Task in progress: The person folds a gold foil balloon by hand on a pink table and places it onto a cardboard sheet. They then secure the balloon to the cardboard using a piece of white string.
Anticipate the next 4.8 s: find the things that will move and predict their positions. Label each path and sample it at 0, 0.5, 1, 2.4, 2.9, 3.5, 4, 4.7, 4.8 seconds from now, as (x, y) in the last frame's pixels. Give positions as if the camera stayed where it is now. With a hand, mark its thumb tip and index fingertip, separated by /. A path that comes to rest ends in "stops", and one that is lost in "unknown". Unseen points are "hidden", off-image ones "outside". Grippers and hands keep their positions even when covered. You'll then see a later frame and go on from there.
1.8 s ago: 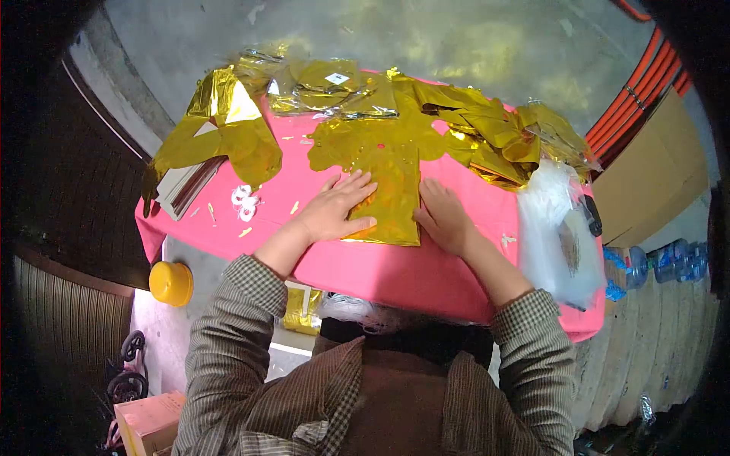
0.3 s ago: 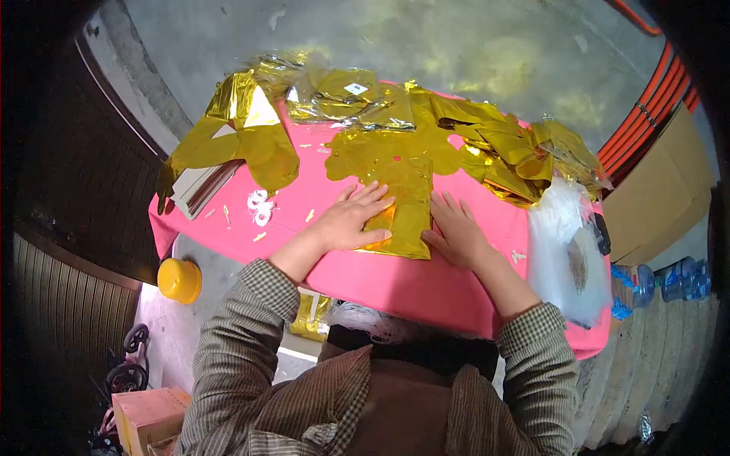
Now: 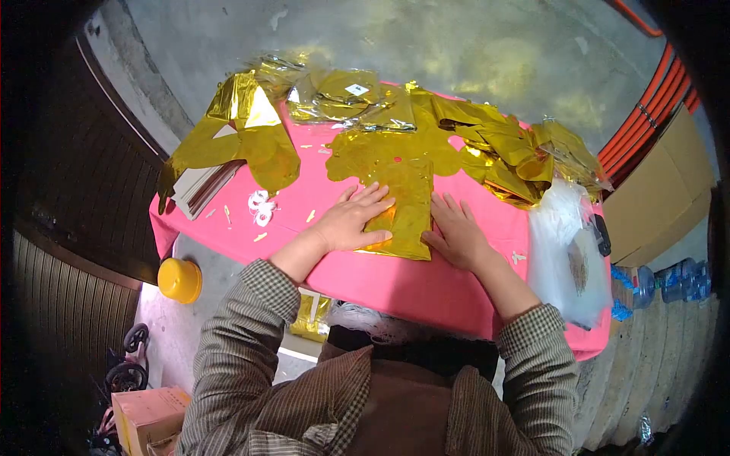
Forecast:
folded gold foil balloon: (397, 210) (397, 209) (397, 210) (399, 212) (400, 209) (405, 227) stops

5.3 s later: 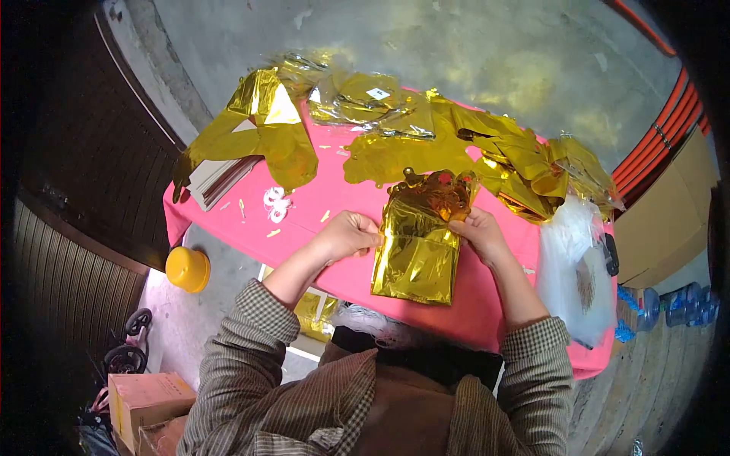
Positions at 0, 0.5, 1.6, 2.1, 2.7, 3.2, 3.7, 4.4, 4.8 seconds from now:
left hand: (384, 239)/(380, 243) (384, 240)/(378, 237) (377, 229)/(385, 232) (383, 231)/(387, 234) (386, 234)/(384, 229) (387, 231)/(387, 225) (383, 228)/(384, 223) (390, 224)/(387, 213) (394, 222)/(388, 226)

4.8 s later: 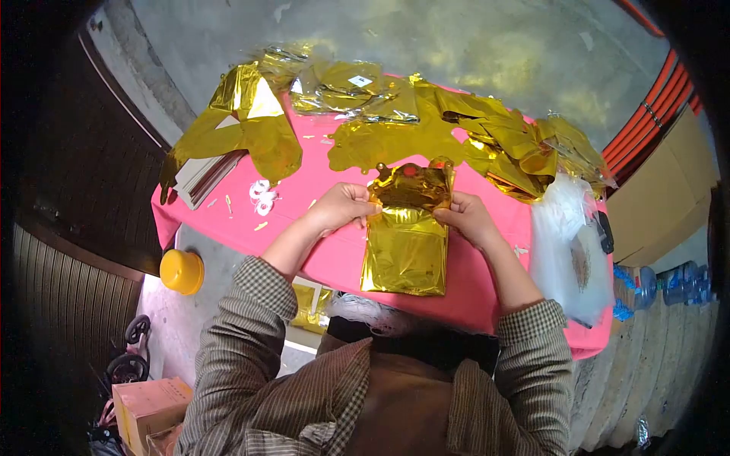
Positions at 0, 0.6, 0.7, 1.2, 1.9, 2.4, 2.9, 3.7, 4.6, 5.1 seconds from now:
folded gold foil balloon: (407, 228) (401, 249) (400, 254) (404, 259) stops
left hand: (381, 206)/(376, 211) (372, 222)/(371, 214) (369, 224)/(372, 218) (371, 248)/(379, 237) (391, 284)/(401, 263) (391, 284)/(400, 266) (387, 291)/(398, 268) (373, 264)/(380, 254) (363, 230)/(366, 225) (363, 245)/(373, 236)
right hand: (434, 212)/(430, 203) (437, 227)/(437, 222) (438, 231)/(438, 226) (439, 249)/(438, 244) (451, 253)/(440, 240) (459, 246)/(453, 233) (453, 272)/(444, 260) (400, 265)/(410, 226) stops

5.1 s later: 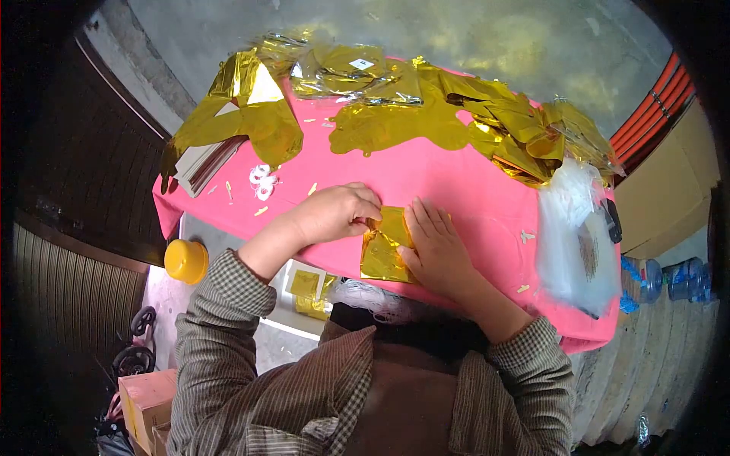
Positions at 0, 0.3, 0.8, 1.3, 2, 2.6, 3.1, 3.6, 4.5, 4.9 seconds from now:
left hand: (364, 228)/(375, 219) (366, 227)/(369, 222) (363, 229)/(367, 223) (353, 227)/(363, 222) (367, 246)/(384, 211) (346, 263)/(359, 247) (351, 264)/(364, 246) (353, 259)/(362, 245) (351, 209)/(359, 201) (362, 209)/(369, 202)
right hand: (405, 248)/(412, 210) (405, 249)/(412, 209) (404, 248)/(412, 208) (399, 255)/(399, 215) (398, 255)/(398, 216) (399, 255)/(401, 214) (393, 260)/(392, 216) stops

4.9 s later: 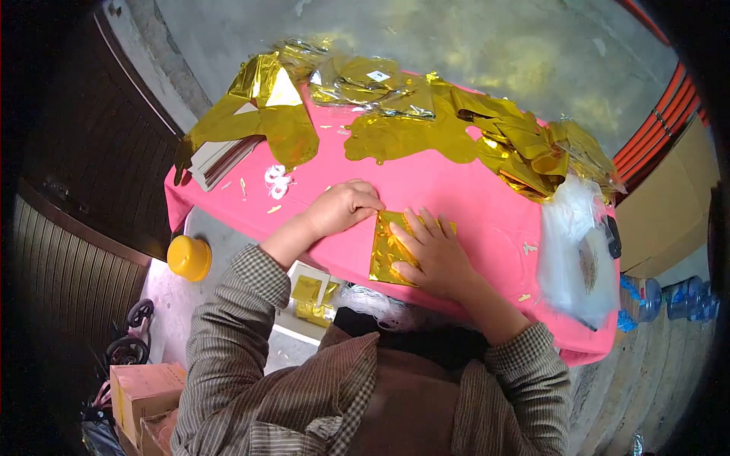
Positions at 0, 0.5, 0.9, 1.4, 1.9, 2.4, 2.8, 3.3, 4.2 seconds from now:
left hand: (374, 214)/(380, 207) (374, 218)/(376, 214) (374, 222)/(377, 217) (365, 218)/(378, 209) (383, 262)/(397, 220) unknown
right hand: (399, 266)/(398, 225) (398, 267)/(397, 225) (398, 266)/(397, 226) (398, 267)/(397, 226) (400, 261)/(407, 217) (456, 252)/(454, 225) (434, 241)/(436, 207) (414, 261)/(423, 219) (407, 276)/(424, 220)

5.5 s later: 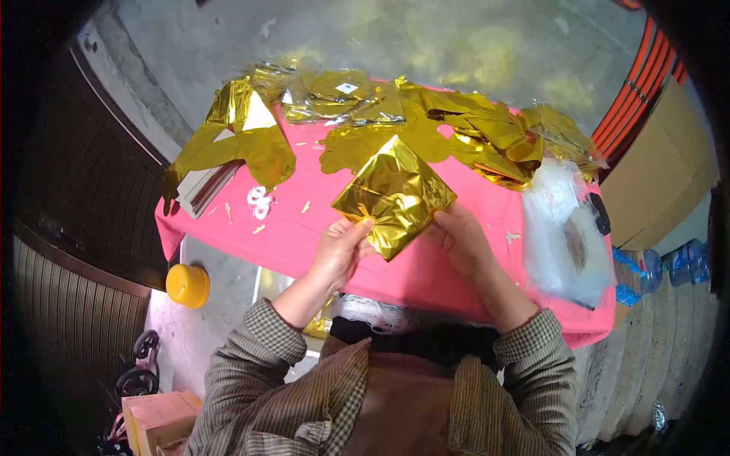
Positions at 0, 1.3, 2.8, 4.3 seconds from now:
folded gold foil balloon: (395, 197) (393, 238) (403, 222) (403, 223)
left hand: (371, 220)/(369, 229) (389, 222)/(391, 203) (251, 193)/(250, 189) (220, 172)/(211, 163)
right hand: (435, 213)/(424, 198) (414, 236)/(403, 231) (427, 221)/(422, 215) (426, 222)/(422, 214)

